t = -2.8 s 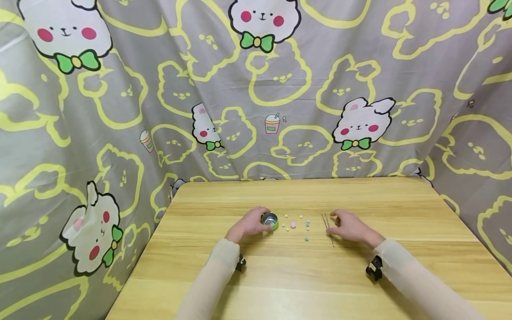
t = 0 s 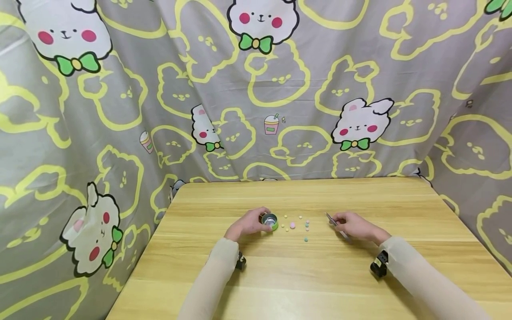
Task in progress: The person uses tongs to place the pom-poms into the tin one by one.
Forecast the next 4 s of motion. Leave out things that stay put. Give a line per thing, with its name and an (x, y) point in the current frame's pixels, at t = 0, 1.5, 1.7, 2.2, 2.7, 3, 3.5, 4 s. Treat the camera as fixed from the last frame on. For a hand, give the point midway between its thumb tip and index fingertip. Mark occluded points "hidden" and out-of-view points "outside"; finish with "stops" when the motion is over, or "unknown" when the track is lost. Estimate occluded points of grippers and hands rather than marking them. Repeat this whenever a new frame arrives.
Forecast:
metal tweezers: (337, 226) (321, 220) (320, 220) (319, 219) (320, 216) (320, 214) (316, 213) (305, 211)
small pink pom-pom: (307, 220) (307, 220) (307, 220) (306, 219) (307, 216) (306, 214) (301, 212) (291, 210)
right hand: (334, 227) (319, 222) (319, 222) (318, 221) (319, 219) (318, 216) (314, 216) (303, 214)

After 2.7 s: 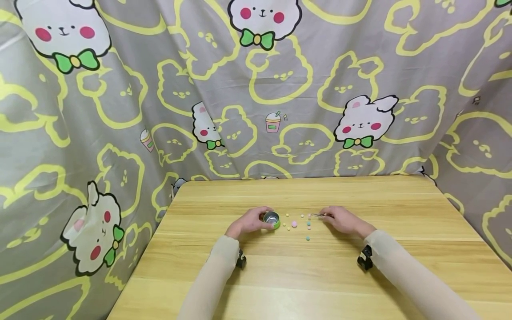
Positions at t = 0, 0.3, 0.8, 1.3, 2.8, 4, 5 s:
metal tweezers: (322, 215) (322, 213) (318, 212) (307, 210) (288, 212) (313, 206) (325, 218)
small pink pom-pom: (309, 215) (307, 212) (303, 211) (293, 209) hidden hidden hidden
right hand: (322, 218) (320, 215) (316, 215) (305, 213) (286, 216) (313, 209) (322, 220)

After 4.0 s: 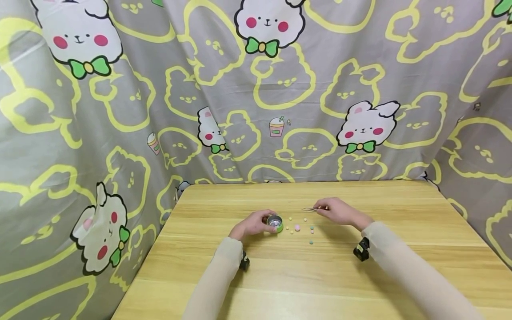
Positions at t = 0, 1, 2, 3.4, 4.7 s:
metal tweezers: (316, 209) (328, 221) (325, 225) (319, 215) (292, 217)
small teal pom-pom: (312, 228) (312, 228) (312, 227) (306, 217) (278, 220)
right hand: (316, 212) (325, 224) (324, 227) (317, 217) (289, 220)

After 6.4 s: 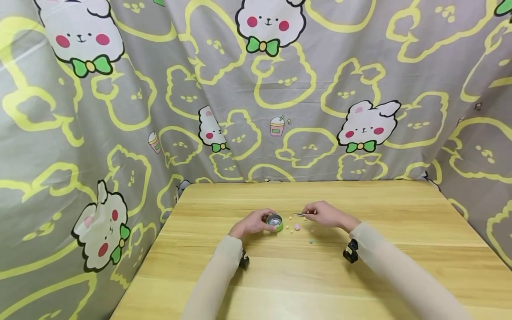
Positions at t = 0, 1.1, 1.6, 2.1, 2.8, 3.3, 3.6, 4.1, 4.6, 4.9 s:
metal tweezers: (306, 213) (326, 236) (324, 238) (323, 233) (322, 238) (323, 233) (324, 228) (320, 221) (315, 216) (307, 213)
small teal pom-pom: (310, 241) (310, 241) (310, 241) (308, 240) (309, 240) (310, 236) (310, 231) (307, 221) (301, 216) (293, 213)
right hand: (305, 217) (326, 239) (324, 241) (322, 238) (322, 240) (324, 235) (324, 230) (322, 224) (314, 219) (306, 216)

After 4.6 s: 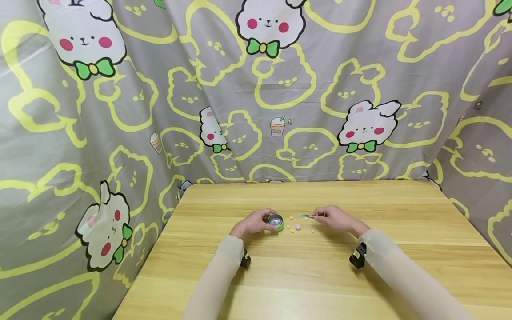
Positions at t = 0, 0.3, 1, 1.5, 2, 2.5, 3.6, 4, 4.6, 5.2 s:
metal tweezers: (315, 216) (307, 213) (294, 213) (289, 214) (289, 213) (297, 210) (324, 225) (326, 228) stops
small teal pom-pom: (302, 216) (294, 213) (281, 213) (276, 217) hidden hidden hidden hidden hidden hidden
right hand: (315, 219) (307, 216) (294, 215) (289, 216) (290, 216) (297, 213) (324, 227) (326, 231) stops

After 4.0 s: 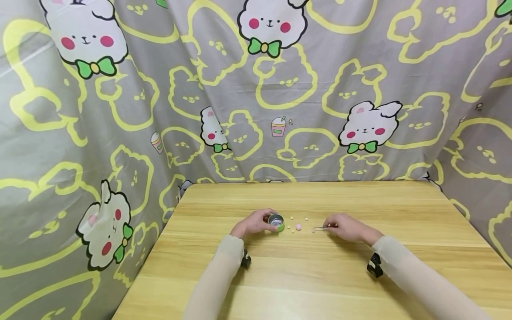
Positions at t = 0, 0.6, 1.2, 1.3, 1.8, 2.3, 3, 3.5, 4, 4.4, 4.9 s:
metal tweezers: (326, 228) (326, 229) (328, 228) (328, 227) (336, 219) (337, 224) (334, 225) (328, 221) (319, 217) (309, 214) (302, 215)
small pink pom-pom: (314, 231) (314, 231) (316, 230) (317, 229) (323, 227) (323, 227) (321, 227) (316, 223) (305, 218) (296, 215) (288, 217)
right hand: (326, 231) (326, 232) (328, 231) (328, 230) (334, 222) (337, 227) (334, 227) (329, 224) (317, 219) (309, 216) (300, 217)

